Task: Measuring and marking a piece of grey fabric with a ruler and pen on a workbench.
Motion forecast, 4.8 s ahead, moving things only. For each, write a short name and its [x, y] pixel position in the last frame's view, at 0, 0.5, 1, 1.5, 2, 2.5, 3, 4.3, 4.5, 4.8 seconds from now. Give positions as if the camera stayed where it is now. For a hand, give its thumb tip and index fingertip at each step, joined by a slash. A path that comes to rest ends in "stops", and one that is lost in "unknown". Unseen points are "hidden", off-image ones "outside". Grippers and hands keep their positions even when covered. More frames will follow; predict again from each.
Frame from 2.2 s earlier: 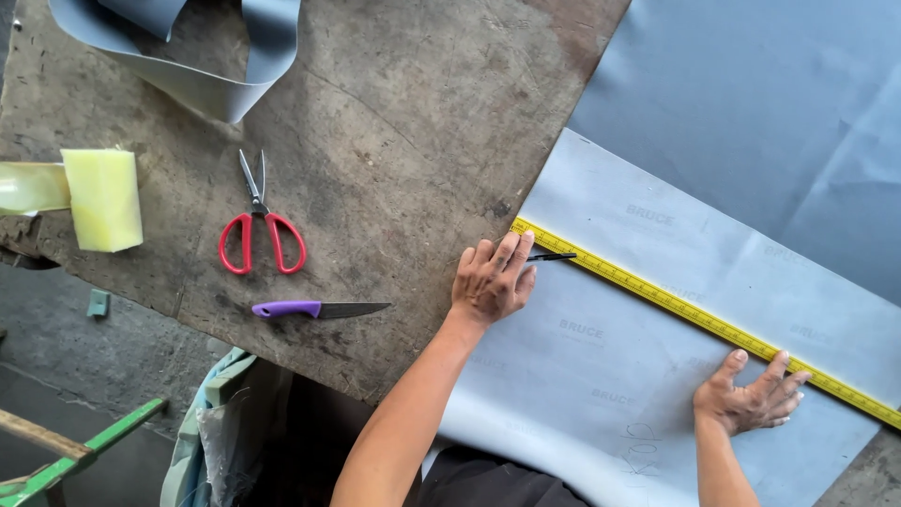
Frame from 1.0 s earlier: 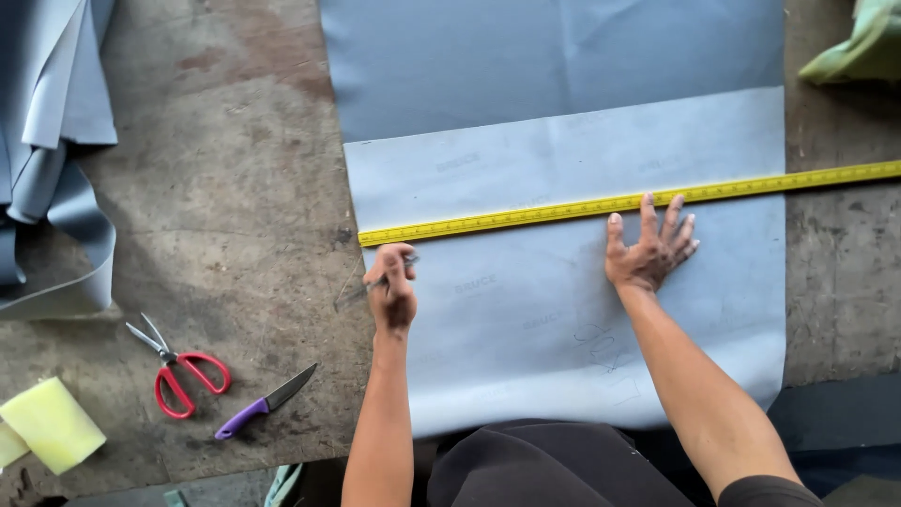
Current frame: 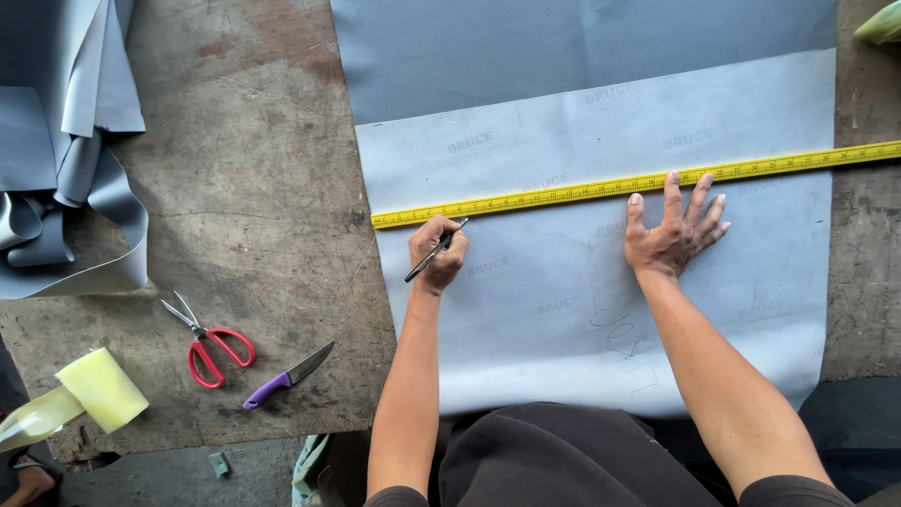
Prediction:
long yellow ruler: [711, 173] [713, 173] [718, 177] [722, 179] [726, 177] [728, 177] [729, 177] outside [886, 151] [883, 155]
black and silver pen: [436, 251] [436, 250] [423, 246] [531, 232] [539, 230] [539, 231] [524, 221] [642, 254] [640, 251] [650, 246]
left hand: [457, 232]/[460, 231] [458, 233]/[461, 231] [451, 227]/[453, 225] [554, 222]/[559, 222] [557, 219]/[563, 220] [558, 219]/[565, 221] [551, 212]/[554, 211] [647, 232]/[651, 209] [647, 237]/[658, 211] [639, 233]/[662, 208]
right hand: [635, 199]/[672, 174] [635, 199]/[672, 174] [638, 202]/[675, 177] [639, 205]/[673, 180] [638, 204]/[673, 179] [638, 205]/[673, 179] [638, 205]/[673, 178] [859, 169]/outside [859, 166]/[894, 145] [850, 162]/[899, 147]

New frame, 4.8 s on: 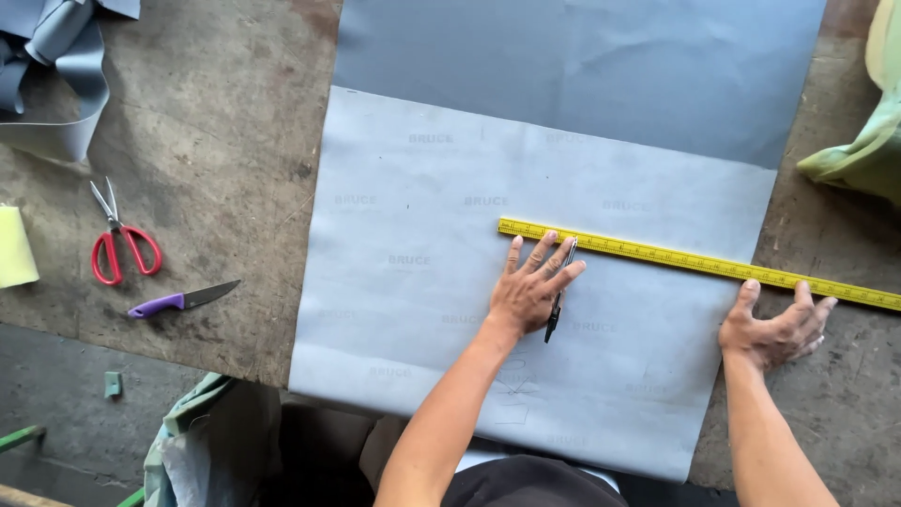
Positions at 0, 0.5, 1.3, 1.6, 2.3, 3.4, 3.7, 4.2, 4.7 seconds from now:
long yellow ruler: [779, 279] [778, 278] [819, 290] [838, 291] [846, 296] [842, 297] stops
black and silver pen: [560, 293] [560, 292] [560, 300] [562, 310] [545, 261] [567, 266] stops
left hand: [555, 278]/[583, 261] [542, 279]/[588, 266] [556, 282]/[589, 269] [587, 307]/[590, 279] [573, 255]/[579, 253] [590, 265]/[595, 263] stops

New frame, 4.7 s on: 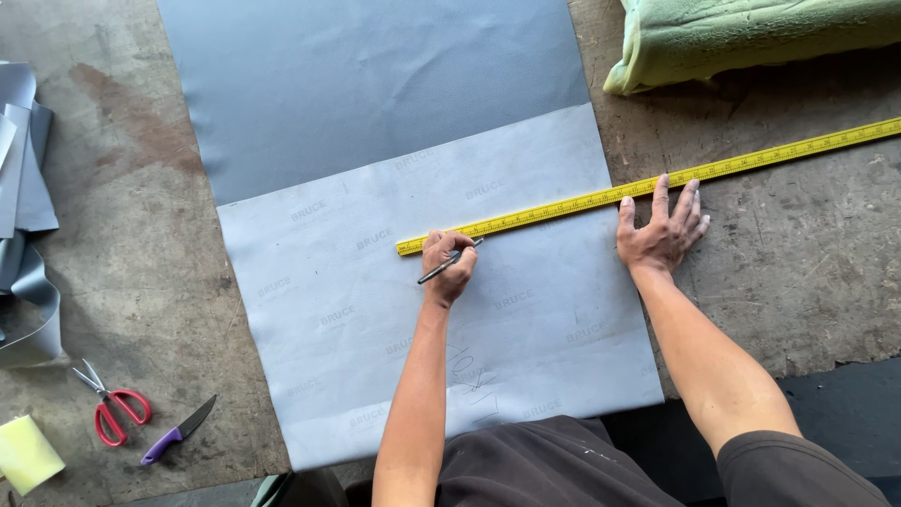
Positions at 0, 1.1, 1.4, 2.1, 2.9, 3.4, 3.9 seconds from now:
long yellow ruler: [684, 176] [699, 174] [685, 179] [685, 177] [659, 189] [532, 342] [287, 484]
black and silver pen: [450, 261] [547, 242] [552, 240] [553, 238] [528, 259] [434, 500] outside
left hand: [468, 249]/[472, 248] [564, 229]/[567, 229] [566, 227]/[570, 228] [568, 226]/[572, 226] [523, 240]/[525, 246] [439, 467]/[424, 480] outside
right hand: [626, 201]/[663, 177] [626, 202]/[666, 179] [626, 203]/[665, 179] [626, 202]/[665, 178] [659, 201]/[687, 176] [658, 207]/[686, 188] [533, 307]/[540, 271]

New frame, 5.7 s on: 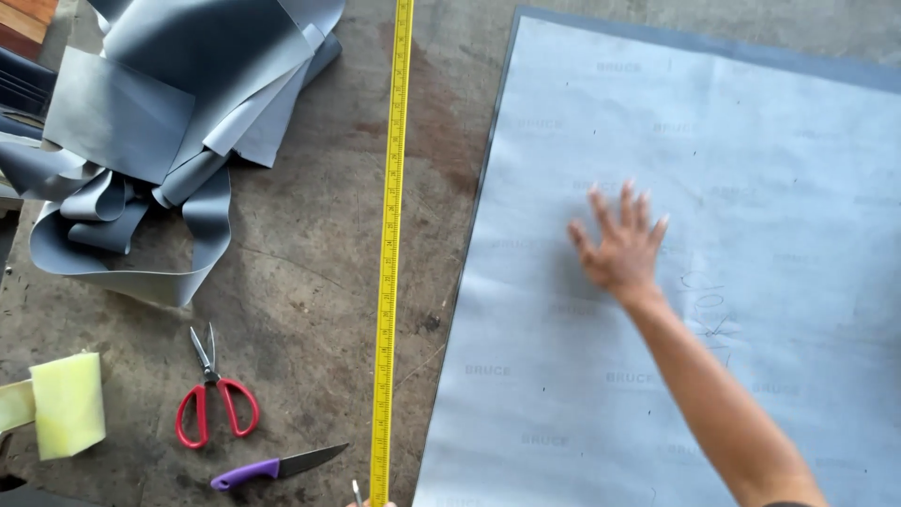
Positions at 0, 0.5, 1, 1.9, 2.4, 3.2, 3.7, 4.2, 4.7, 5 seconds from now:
long yellow ruler: hidden [508, 211] [534, 339] [569, 333] [562, 346] [560, 337] [559, 320] stops
black and silver pen: hidden [494, 504] outside outside outside stops
large grey fabric sheet: [683, 282] [684, 267] [685, 312] stops
right hand: [570, 226]/[591, 188] [570, 193]/[598, 154] outside/[557, 494] [540, 455]/[557, 402] [530, 428]/[549, 356] [542, 401]/[558, 341] [549, 380]/[560, 315] stops

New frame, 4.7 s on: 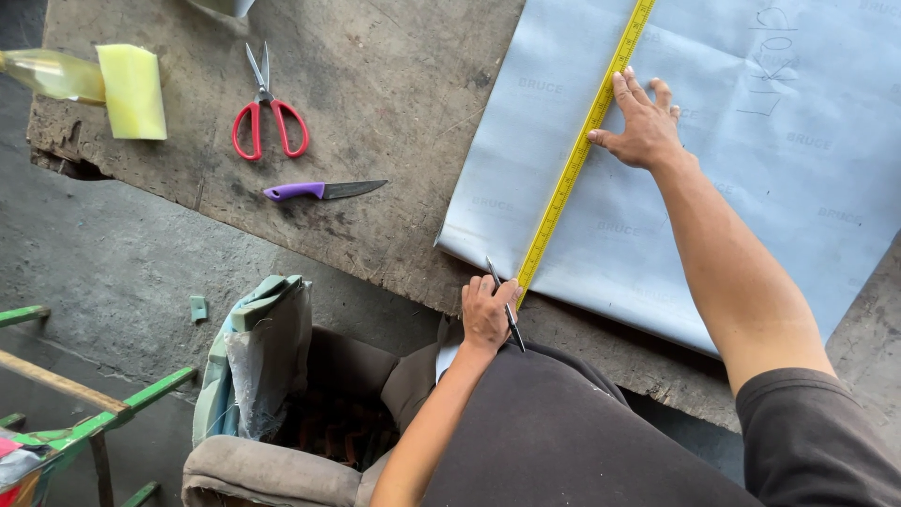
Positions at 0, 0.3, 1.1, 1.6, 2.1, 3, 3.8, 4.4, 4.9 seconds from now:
long yellow ruler: [615, 73] [615, 71] [618, 69] [618, 67] [618, 65] [624, 60] [723, 122] [680, 127] [498, 114]
black and silver pen: [505, 304] [506, 305] [505, 303] [504, 306] [505, 305] [507, 312] [585, 437] [501, 422] [485, 427]
left hand: [517, 287]/[513, 283] [517, 288]/[513, 284] [515, 287]/[513, 284] [516, 287]/[514, 284] [516, 288]/[514, 285] [522, 307]/[511, 285] [634, 431]/[625, 408] [525, 404]/[515, 397] [498, 412]/[490, 398]
right hand: [591, 135]/[618, 74] [592, 134]/[620, 74] [592, 135]/[620, 75] [591, 136]/[619, 74] [590, 134]/[617, 75] [645, 119]/[682, 87] [624, 308]/[590, 278] [570, 329]/[564, 296] [529, 369]/[516, 338]

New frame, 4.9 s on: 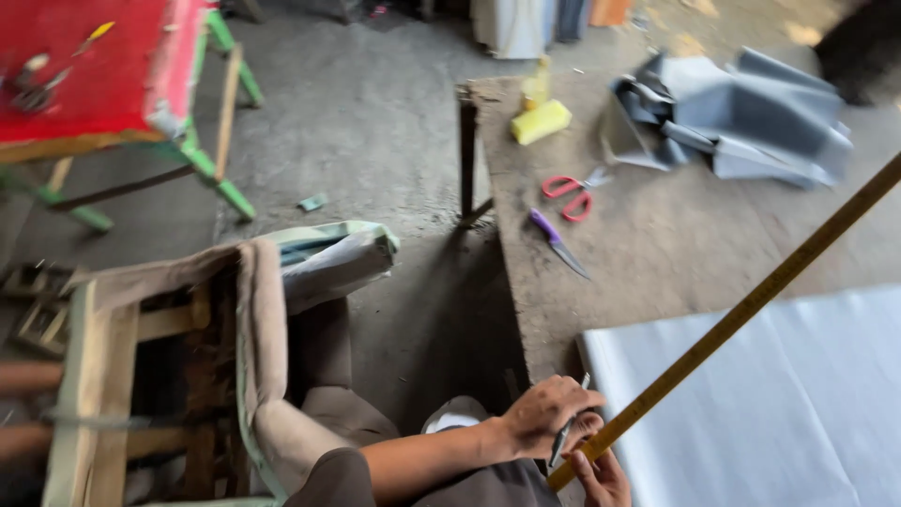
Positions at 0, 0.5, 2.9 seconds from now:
long yellow ruler: [753, 303] [499, 228] outside
black and silver pen: [567, 422] [464, 494] outside
left hand: [592, 421]/[599, 408] [464, 454]/[458, 447] outside
right hand: [574, 453]/[578, 430] outside/[455, 484] outside

